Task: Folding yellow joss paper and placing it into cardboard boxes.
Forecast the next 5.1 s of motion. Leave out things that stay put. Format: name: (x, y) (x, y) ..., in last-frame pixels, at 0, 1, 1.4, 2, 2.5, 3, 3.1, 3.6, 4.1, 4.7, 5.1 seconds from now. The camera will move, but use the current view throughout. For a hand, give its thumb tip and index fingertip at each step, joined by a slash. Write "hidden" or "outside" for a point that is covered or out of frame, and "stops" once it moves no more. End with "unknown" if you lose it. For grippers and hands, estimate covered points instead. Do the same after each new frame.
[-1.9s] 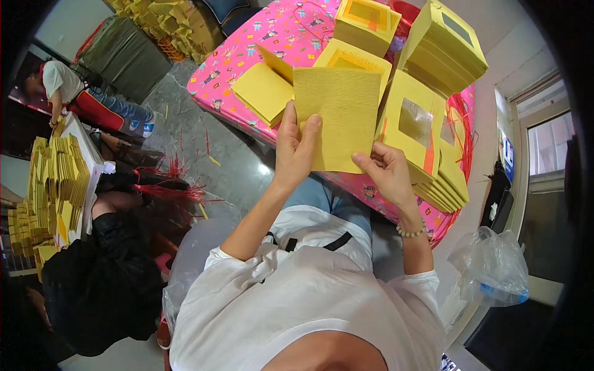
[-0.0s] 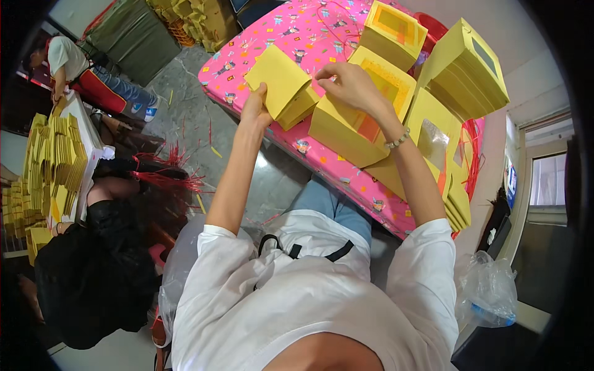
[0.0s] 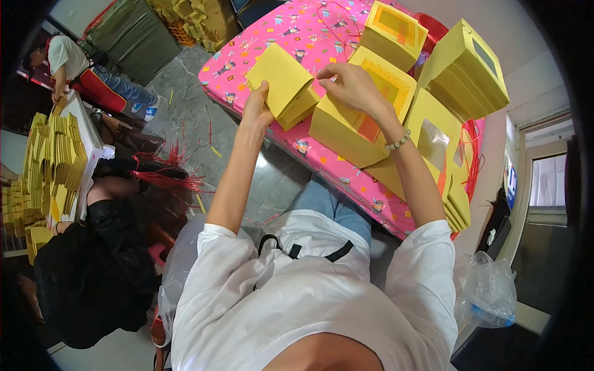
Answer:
yellow joss paper bundle: (279, 77) (283, 88) (282, 88) (283, 86) (282, 88) (298, 90) stops
yellow joss paper bundle: (381, 91) (381, 91) (381, 91) (381, 91) (381, 91) (403, 114) (402, 113) (401, 112) (400, 112) (403, 108) (416, 106)
left hand: (263, 81)/(274, 77) (273, 88)/(270, 84) (273, 88)/(270, 84) (274, 86)/(262, 88) (272, 87)/(248, 79) (350, 127)/(346, 117) (350, 126)/(347, 117) (349, 123)/(345, 115) (350, 128)/(346, 120) (350, 124)/(345, 116) (356, 107)/(362, 97)
right hand: (325, 83)/(323, 79) (388, 122)/(387, 112) (396, 129)/(394, 119) (375, 148)/(384, 134) (380, 140)/(382, 139) (381, 138)/(381, 137) (382, 138)/(382, 136) (379, 140)/(382, 136) (379, 142)/(384, 136) (380, 142)/(383, 131) (396, 124)/(404, 107)

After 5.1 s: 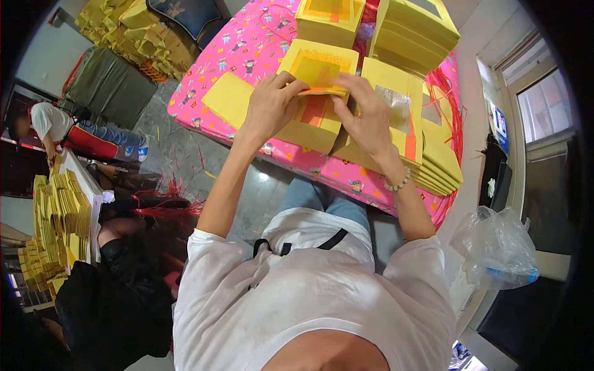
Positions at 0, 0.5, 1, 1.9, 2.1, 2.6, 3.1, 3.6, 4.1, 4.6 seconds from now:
yellow joss paper bundle: (318, 74) (333, 67) (327, 70) (339, 73) (340, 74) (342, 74) (352, 87) (346, 101) (336, 114) (332, 111)
left hand: (299, 97)/(302, 87) (309, 99)/(315, 88) (316, 81)/(304, 54) (334, 66)/(330, 57) (334, 64)/(332, 59) (335, 71)/(332, 57) (337, 92)/(332, 68) (333, 99)/(328, 77) (327, 107)/(321, 79) (323, 102)/(318, 75)
right hand: (338, 100)/(339, 81) (330, 108)/(342, 64) (330, 94)/(340, 63) (351, 72)/(345, 68) (353, 72)/(346, 70) (351, 80)/(350, 64) (361, 97)/(362, 79) (377, 85)/(372, 82) (377, 86)/(369, 86) (353, 118)/(347, 115)

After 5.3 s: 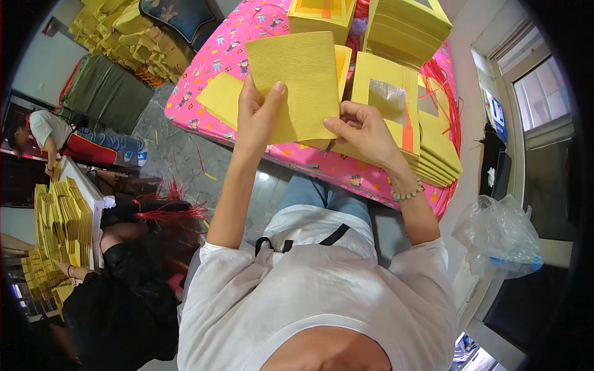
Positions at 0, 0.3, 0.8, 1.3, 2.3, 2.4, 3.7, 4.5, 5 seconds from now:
yellow joss paper bundle: (295, 87) (254, 78) (226, 94) (230, 99) (234, 101) (235, 100) (225, 92) stops
yellow joss paper bundle: (342, 65) (342, 65) (342, 65) (342, 65) (342, 65) (342, 65) (310, 77) (312, 76) (314, 55)
left hand: (287, 84)/(279, 63) (247, 77)/(240, 64) (221, 93)/(217, 88) (230, 100)/(223, 96) (235, 103)/(211, 107) (235, 103)/(209, 107) (290, 113)/(289, 106) (295, 114)/(291, 100) (281, 80)/(287, 71)
right hand: (327, 121)/(324, 118) (324, 116)/(323, 106) (332, 122)/(333, 106) (331, 122)/(333, 109) (327, 127)/(333, 112) (327, 127)/(332, 113) (328, 115)/(333, 115) (328, 110)/(331, 109) (332, 91)/(359, 57)

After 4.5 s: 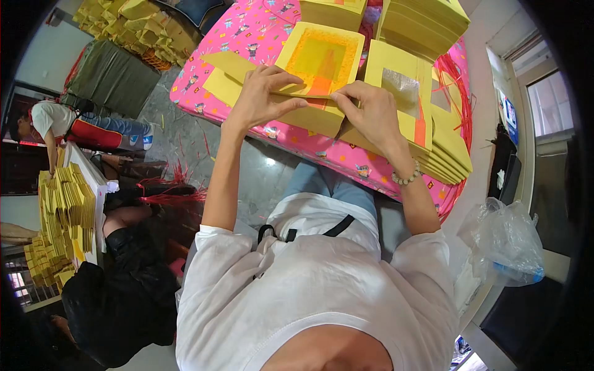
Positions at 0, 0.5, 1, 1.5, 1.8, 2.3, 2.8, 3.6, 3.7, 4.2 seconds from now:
yellow joss paper bundle: (321, 61) (324, 40) (332, 51) (338, 58) (344, 61) (347, 64) (348, 67) (358, 78) (359, 81) (348, 94)
left hand: (303, 100)/(298, 86) (288, 64)/(295, 55) (312, 76)/(322, 65) (323, 65)/(313, 40) (335, 55)/(331, 43) (343, 56)/(341, 47) (341, 56)/(341, 52) (342, 77)/(339, 53) (342, 82)/(338, 56) (329, 91)/(323, 64)
right hand: (337, 96)/(341, 96) (343, 77)/(372, 43) (334, 92)/(346, 44) (339, 83)/(352, 42) (355, 63)/(353, 48) (360, 61)/(354, 56) (361, 63)/(353, 58) (365, 85)/(366, 65) (368, 86)/(366, 68) (381, 73)/(374, 67)

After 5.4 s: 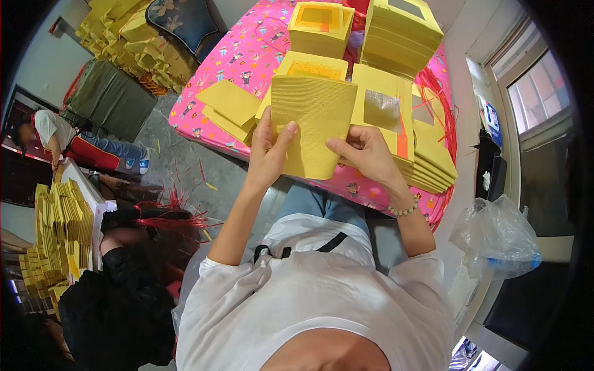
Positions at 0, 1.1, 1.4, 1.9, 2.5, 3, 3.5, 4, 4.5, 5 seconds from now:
yellow joss paper bundle: (311, 126) (216, 159) (188, 138) (205, 109) (214, 111) (217, 109) stops
left hand: (295, 123)/(290, 101) (223, 170)/(219, 157) (198, 151)/(196, 138) (220, 115)/(229, 109) (229, 115)/(231, 112) (237, 114)/(235, 112) (244, 115)/(216, 103) (264, 118)/(242, 94) (255, 116)/(222, 101) (255, 112)/(236, 85)
right hand: (330, 143)/(326, 140) (287, 102)/(284, 99) (254, 108)/(249, 106) (247, 99)/(246, 99) (252, 102)/(254, 93) (255, 99)/(252, 87) (257, 98)/(256, 95) (265, 102)/(262, 98) (263, 101)/(259, 97) (258, 101)/(255, 92)

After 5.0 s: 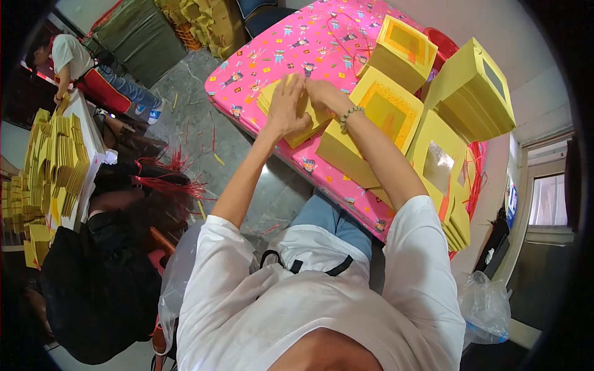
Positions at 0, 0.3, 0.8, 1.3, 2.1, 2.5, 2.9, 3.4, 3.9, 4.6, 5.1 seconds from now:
yellow joss paper bundle: (293, 109) (292, 107) (307, 111) stops
yellow joss paper bundle: (384, 111) (384, 111) (384, 111) (384, 111) (384, 120) (384, 120) (390, 117) (404, 118) (395, 118) (401, 118) (403, 123)
left hand: (309, 111)/(300, 75) (310, 107)/(306, 83) (310, 106)/(306, 84) (320, 90)/(323, 70) (355, 148)/(356, 142) (357, 147)/(356, 141) (364, 137)/(371, 128) (384, 124)/(391, 115) (383, 121)/(383, 90) (399, 111)/(398, 96) (406, 114)/(401, 107)
right hand: (313, 99)/(311, 88) (309, 92)/(312, 84) (374, 116)/(375, 103) (375, 169)/(384, 156) (381, 155)/(385, 156) (382, 154)/(385, 157) (390, 149)/(393, 142) (401, 151)/(416, 112) (390, 148)/(400, 111) (411, 130)/(414, 109) unknown

